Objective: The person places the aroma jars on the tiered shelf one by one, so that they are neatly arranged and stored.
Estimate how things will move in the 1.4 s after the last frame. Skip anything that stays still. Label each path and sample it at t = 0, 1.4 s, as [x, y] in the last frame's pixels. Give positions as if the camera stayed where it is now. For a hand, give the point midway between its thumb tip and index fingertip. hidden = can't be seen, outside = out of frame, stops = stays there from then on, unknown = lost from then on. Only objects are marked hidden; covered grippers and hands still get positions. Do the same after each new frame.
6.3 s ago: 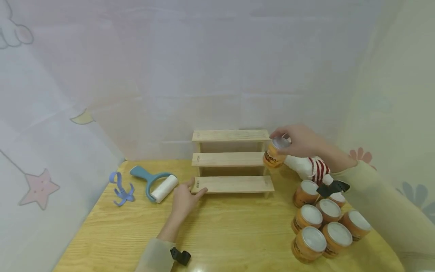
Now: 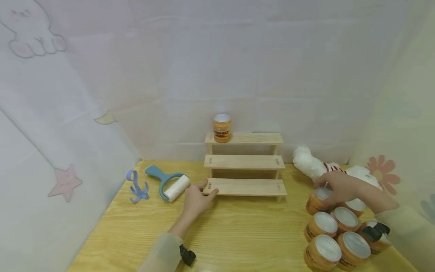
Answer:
orange aroma jar with silver lid: [319, 201] [285, 148]
right hand: [310, 197] [280, 138]

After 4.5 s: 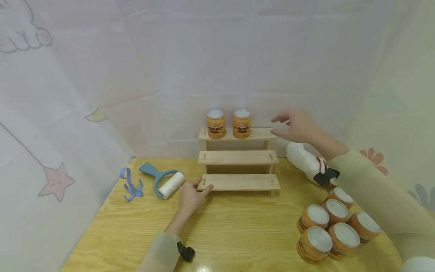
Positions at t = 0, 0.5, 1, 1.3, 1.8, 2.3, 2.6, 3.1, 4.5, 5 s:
orange aroma jar with silver lid: [313, 218] [313, 218] [313, 218] [313, 218] [313, 218] [313, 218] [308, 217] [304, 213] [301, 161] [289, 141]
right hand: [266, 127] [286, 146] [297, 163] [303, 184] [303, 206] [306, 216] [300, 212] [295, 210] [296, 157] [284, 138]

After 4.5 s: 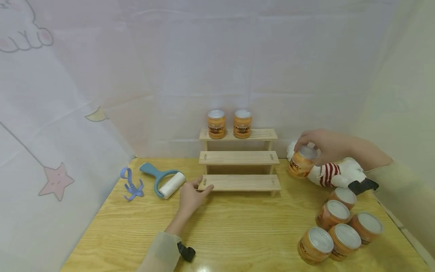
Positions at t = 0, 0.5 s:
orange aroma jar with silver lid: [302, 162] [291, 142]
right hand: [297, 158] [285, 139]

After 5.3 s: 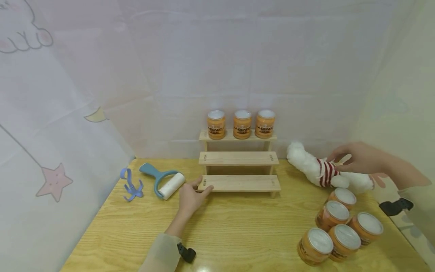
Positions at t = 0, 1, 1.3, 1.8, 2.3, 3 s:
orange aroma jar with silver lid: [342, 199] [342, 199] [342, 199] [343, 199] [345, 188] [305, 163]
right hand: [324, 166] [335, 193] [332, 199] [335, 201] [336, 185] [299, 159]

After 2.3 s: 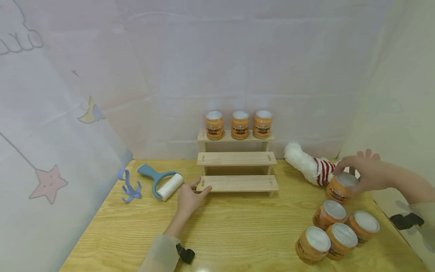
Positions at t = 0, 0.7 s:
orange aroma jar with silver lid: [342, 187] [303, 163]
right hand: [333, 184] [296, 158]

